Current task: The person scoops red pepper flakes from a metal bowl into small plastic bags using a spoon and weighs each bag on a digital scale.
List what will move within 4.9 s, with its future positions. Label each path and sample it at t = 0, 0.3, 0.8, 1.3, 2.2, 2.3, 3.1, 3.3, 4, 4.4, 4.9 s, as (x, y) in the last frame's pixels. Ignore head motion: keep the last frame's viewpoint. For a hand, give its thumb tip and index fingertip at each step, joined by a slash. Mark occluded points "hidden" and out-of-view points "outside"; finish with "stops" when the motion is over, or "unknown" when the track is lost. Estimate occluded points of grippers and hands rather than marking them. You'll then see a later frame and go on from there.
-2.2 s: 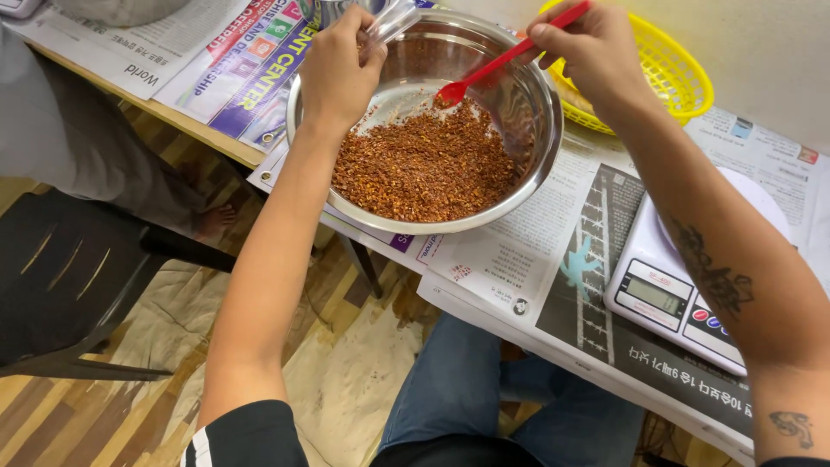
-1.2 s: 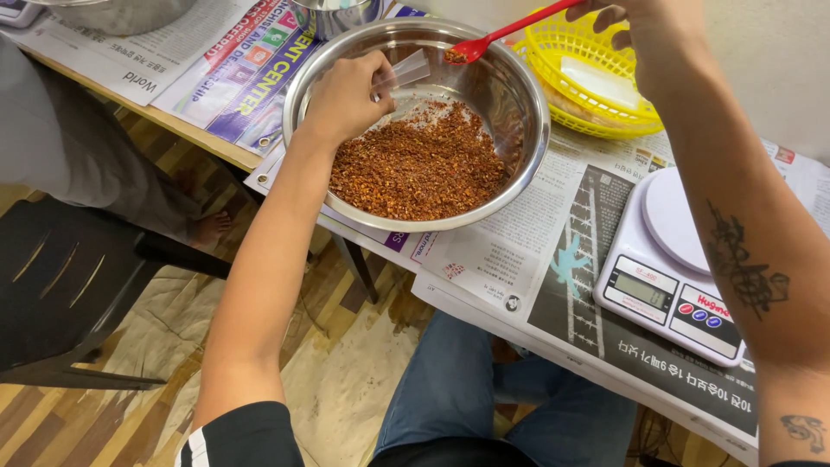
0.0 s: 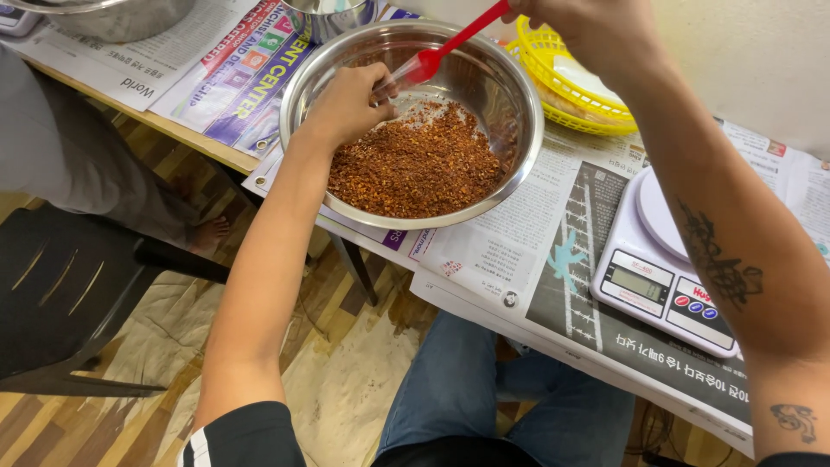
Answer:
red plastic spoon: (462, 36) (482, 3) (482, 123) (451, 149) stops
small clear plastic bag: (403, 78) (380, 61) (382, 59) (424, 65) (749, 190) (754, 186) (729, 189) (738, 193) (737, 195) (746, 197) (732, 203)
left hand: (396, 115)/(392, 101) (397, 92)/(394, 84) (398, 90)/(403, 51) (440, 85)/(449, 56) (725, 206)/(749, 187) (726, 199)/(745, 189) (722, 206)/(727, 187) (731, 209)/(735, 186) (735, 202)/(732, 192) (741, 204)/(735, 189) (729, 206)/(730, 198)
right hand: (525, 5)/(511, 11) (581, 4)/(567, 9) (505, 132)/(491, 121) (534, 114)/(531, 113) (752, 203)/(797, 173) (755, 200)/(793, 175) (729, 205)/(757, 188) (729, 205)/(768, 187) (731, 201)/(738, 198) (726, 204)/(742, 196) (721, 208)/(736, 200)

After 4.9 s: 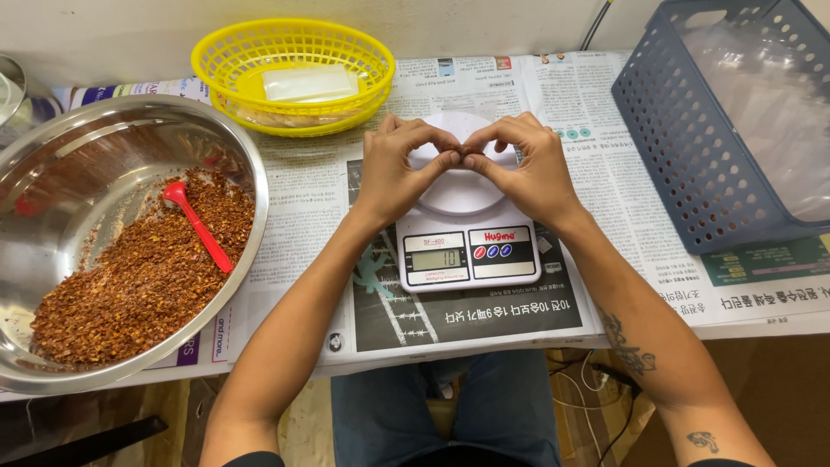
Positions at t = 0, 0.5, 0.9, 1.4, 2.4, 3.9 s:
left hand: (461, 156)/(458, 148) (463, 164)/(457, 146) (461, 157)/(456, 142) (447, 148)/(436, 154) (421, 120)/(411, 130) (432, 144)/(428, 128)
right hand: (460, 158)/(465, 146) (461, 162)/(470, 136) (473, 129)/(470, 130) (471, 149)/(482, 118) (513, 117)/(507, 116) (499, 130)/(498, 130)

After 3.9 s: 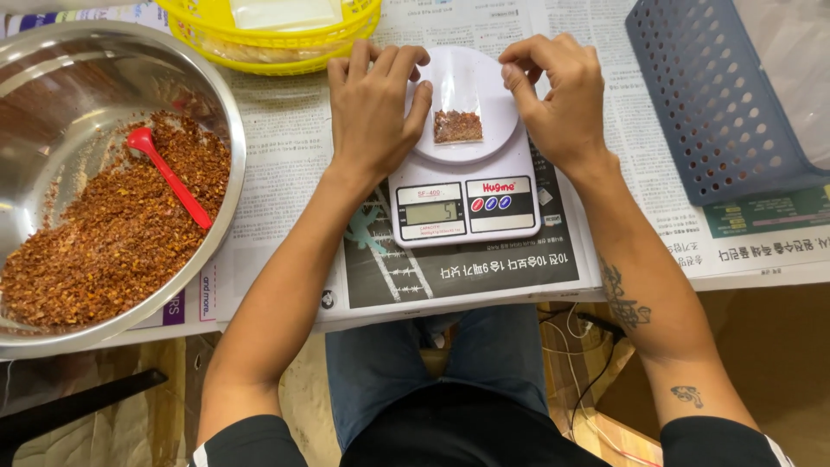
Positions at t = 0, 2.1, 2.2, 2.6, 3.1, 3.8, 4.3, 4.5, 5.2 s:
small clear plastic bag: (456, 106) hidden outside outside outside hidden hidden hidden hidden
left hand: (429, 83)/(425, 64) outside/(812, 126) (821, 114)/(809, 119) outside outside outside outside outside (264, 9)/(275, 11)

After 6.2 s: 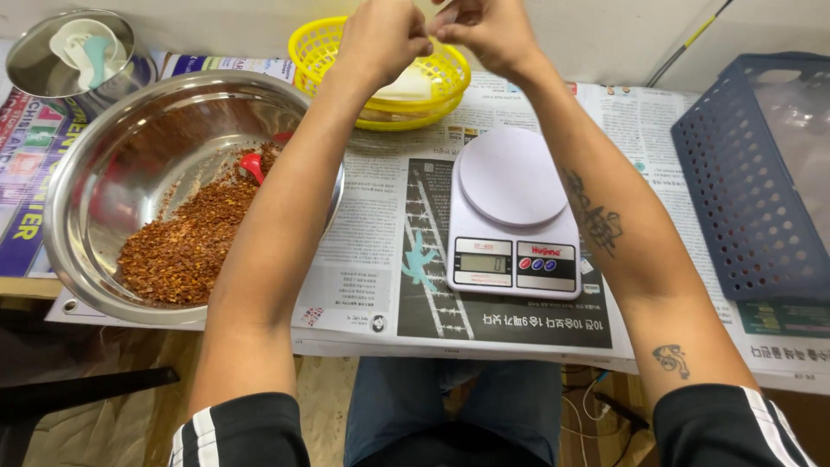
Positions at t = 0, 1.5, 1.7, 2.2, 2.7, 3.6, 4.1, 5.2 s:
small clear plastic bag: (427, 31) (521, 150) (517, 146) (522, 149) (520, 157) (508, 173) (509, 167) (221, 120)
left hand: (428, 50)/(417, 48) (525, 157)/(494, 164) (525, 156)/(494, 165) (522, 160)/(518, 142) (517, 167)/(510, 162) (492, 174)/(515, 163) (496, 155)/(498, 151) unknown
right hand: (434, 36)/(438, 21) (538, 151)/(553, 139) (529, 153)/(542, 145) (531, 149)/(533, 148) (523, 163)/(529, 156) (480, 211)/(488, 175) (485, 211)/(488, 168) (287, 207)/(270, 215)

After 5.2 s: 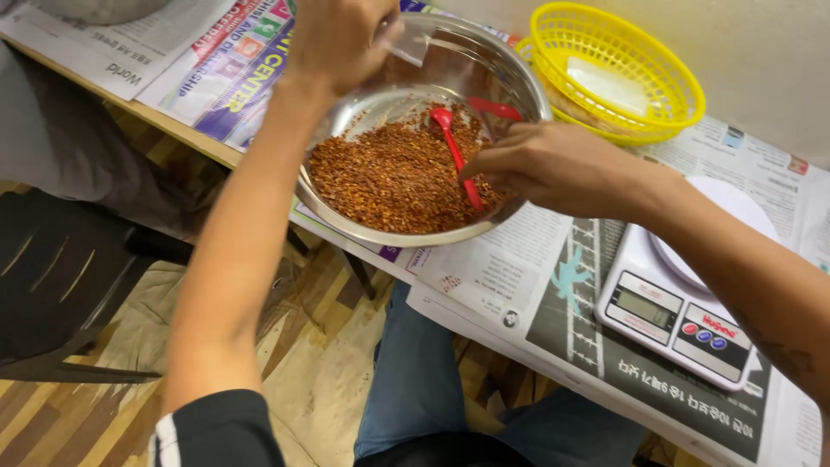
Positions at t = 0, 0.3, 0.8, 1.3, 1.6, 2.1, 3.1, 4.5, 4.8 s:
red plastic spoon: (458, 157) (457, 137) (402, 109) (442, 102) (439, 103) (510, 81) (480, 144) (494, 93) (515, 56)
small clear plastic bag: (452, 72) (386, 36) (375, 28) (374, 31) (377, 34) (401, 62) (406, 82) (405, 73) (407, 71)
right hand: (491, 176)/(463, 177) (468, 185)/(480, 188) (446, 93)/(435, 89) (459, 79)/(455, 75) (454, 82)/(464, 92) (523, 73)/(528, 70) (510, 101)/(490, 128) (519, 81)/(518, 77) (549, 42)/(551, 41)

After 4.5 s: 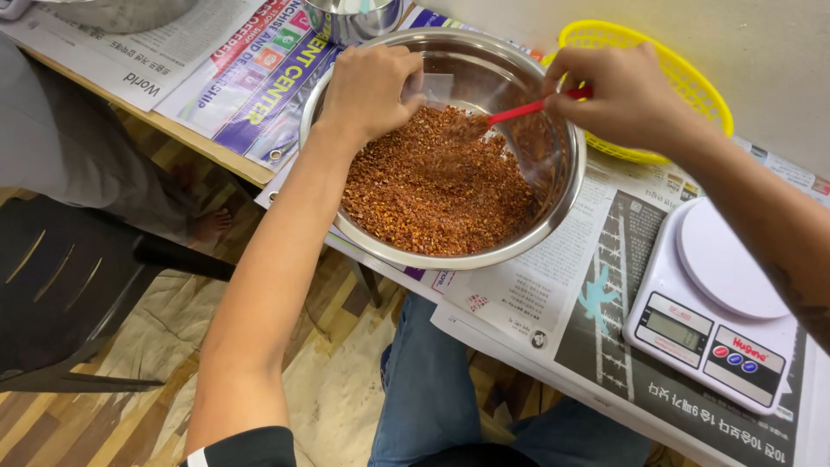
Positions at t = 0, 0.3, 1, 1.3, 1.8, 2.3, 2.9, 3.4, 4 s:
red plastic spoon: (521, 112) (544, 76) (552, 11) (545, 95) (495, 115) (484, 68) (518, 151) (479, 176) (479, 176)
small clear plastic bag: (431, 90) (432, 87) (415, 81) (424, 80) (419, 85) (436, 89) (445, 53) (776, 140) (802, 216)
left hand: (421, 97)/(412, 93) (420, 99)/(415, 95) (442, 97)/(429, 97) (435, 108)/(437, 102) (415, 120)/(402, 107) (437, 131)/(438, 120) (475, 82)/(476, 67) (782, 194)/(786, 124) (762, 238)/(782, 222)
right hand: (550, 102)/(548, 97) (582, 64)/(584, 62) outside/(611, 2) (563, 81)/(573, 86) (518, 108)/(515, 112) (525, 42)/(524, 49) (553, 147)/(560, 147) (814, 137)/(815, 135) (805, 229)/(824, 217)

